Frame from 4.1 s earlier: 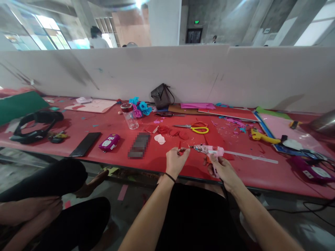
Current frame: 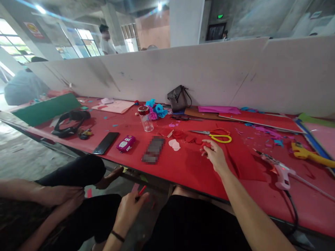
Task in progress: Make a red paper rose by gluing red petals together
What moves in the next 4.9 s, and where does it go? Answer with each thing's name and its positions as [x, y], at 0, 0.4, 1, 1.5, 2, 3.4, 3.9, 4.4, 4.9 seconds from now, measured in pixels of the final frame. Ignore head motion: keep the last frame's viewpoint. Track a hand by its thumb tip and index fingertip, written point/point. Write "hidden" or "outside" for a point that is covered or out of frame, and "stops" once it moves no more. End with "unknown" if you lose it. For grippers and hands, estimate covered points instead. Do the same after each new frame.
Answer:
thin rolled red paper stem: [141, 192] [145, 186] [190, 140] [186, 136] [188, 138] [187, 142] [230, 187] [196, 173] [182, 169]
bunch of red paper petals: [198, 141] [198, 141] [197, 143] [194, 142] [195, 143] [196, 143] [226, 169] [212, 176] outside
left hand: [146, 192]/[141, 203] [150, 186]/[150, 193] [192, 143]/[190, 140] [188, 138]/[189, 139] [189, 140]/[190, 141] [193, 142]/[192, 142] [226, 180]/[235, 179] [219, 179]/[213, 178] [201, 173]/[195, 171]
right hand: [204, 147]/[201, 144] [203, 163]/[199, 160] [200, 143]/[197, 141] [199, 140]/[196, 139] [197, 137]/[196, 143] [200, 139]/[196, 142] [228, 174]/[224, 171] [218, 181]/[213, 177] outside

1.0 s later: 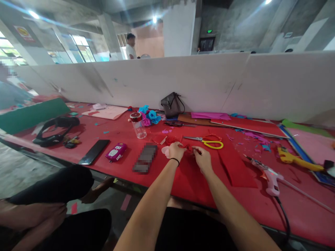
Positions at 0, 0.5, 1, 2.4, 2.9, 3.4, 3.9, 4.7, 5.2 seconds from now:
thin rolled red paper stem: [184, 146] [179, 142] [182, 144] [180, 148] [223, 196] [189, 182] [174, 178] [168, 145] [177, 134]
bunch of red paper petals: [191, 149] [188, 148] [189, 149] [190, 149] [219, 176] [205, 184] outside [182, 150] [184, 142]
left hand: [185, 149]/[184, 146] [182, 144]/[182, 145] [183, 146]/[183, 147] [186, 149]/[186, 148] [218, 188]/[228, 187] [211, 188]/[206, 187] [193, 182]/[188, 180] [178, 150]/[176, 151] [181, 140]/[180, 140]
right hand: [194, 149]/[190, 147] [193, 146]/[189, 145] [190, 144]/[189, 149] [193, 146]/[189, 149] [221, 182]/[217, 179] [211, 190]/[206, 186] outside [189, 149]/[189, 156] [185, 142]/[185, 145]

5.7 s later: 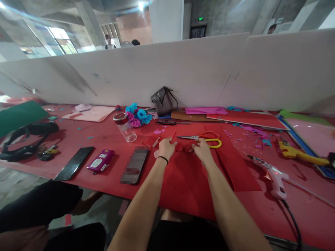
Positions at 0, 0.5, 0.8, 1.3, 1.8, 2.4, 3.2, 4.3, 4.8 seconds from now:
pink hot glue gun: [274, 174] [274, 174] [274, 174] [274, 174] [274, 174] [274, 174] [275, 174] [222, 196] [216, 200]
thin rolled red paper stem: [173, 138] [162, 155] [163, 176] [163, 191] [176, 171] [178, 177] [173, 171] [175, 186] [169, 186]
single red paper petal: hidden [195, 145] [206, 154] [190, 187] [199, 182] [195, 178] [191, 179] stops
left hand: [176, 144]/[175, 143] [173, 159]/[172, 155] [167, 171]/[171, 171] [169, 201]/[173, 196] [177, 172]/[182, 169] [178, 173]/[182, 173] [175, 176]/[175, 167] [177, 195]/[176, 190] [172, 191]/[168, 185]
right hand: [192, 144]/[192, 141] [193, 145]/[192, 142] [201, 153]/[200, 151] [189, 186]/[190, 178] [194, 180]/[196, 174] [195, 177]/[193, 170] [266, 181]/[272, 180] [227, 211]/[214, 210] [218, 213]/[205, 209]

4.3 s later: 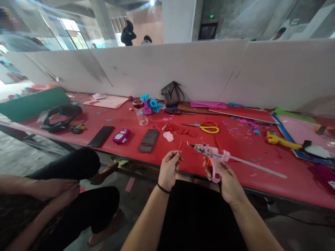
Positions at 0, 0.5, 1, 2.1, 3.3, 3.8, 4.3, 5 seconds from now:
pink hot glue gun: [212, 153] [207, 154] [203, 160] [189, 158] [191, 155] [201, 152] [228, 153] [262, 154]
thin rolled red paper stem: [180, 149] [175, 151] [172, 148] [157, 153] [167, 151] [166, 150] [182, 147] [191, 150]
left hand: [181, 152]/[180, 153] [177, 153]/[174, 151] [178, 150]/[176, 150] [158, 158]/[158, 158] [169, 157]/[168, 158] [168, 156]/[169, 157] [183, 151]/[183, 152] [192, 153]/[194, 155]
right hand: [214, 159]/[205, 163] [207, 159]/[200, 163] [202, 166]/[199, 172] [191, 163]/[183, 171] [193, 159]/[190, 168] [205, 156]/[201, 164] unknown

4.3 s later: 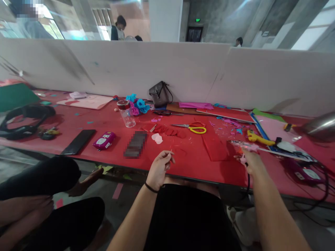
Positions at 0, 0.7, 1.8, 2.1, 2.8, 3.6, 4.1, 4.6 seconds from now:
pink hot glue gun: [216, 155] [245, 154] stops
thin rolled red paper stem: [171, 150] [180, 153] [179, 153] [179, 155] [175, 159] [174, 160] [175, 162] [183, 159]
left hand: [172, 155]/[172, 155] [181, 156]/[183, 158] [182, 157]/[181, 156] [178, 155]/[178, 152] [176, 157]/[175, 159] [176, 159]/[173, 160] [161, 151]/[163, 153] [128, 196]/[132, 192]

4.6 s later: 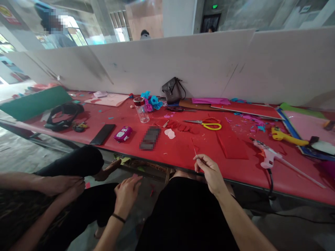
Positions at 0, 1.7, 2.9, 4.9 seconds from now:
thin rolled red paper stem: [195, 153] [198, 152] [192, 155] [176, 137]
left hand: [143, 182]/[146, 179] [140, 203]/[142, 203] [195, 154]/[194, 154] [180, 138]/[179, 138]
right hand: [196, 158]/[194, 160] [199, 156]/[196, 159] [193, 160]/[192, 166] [199, 182]/[191, 190]

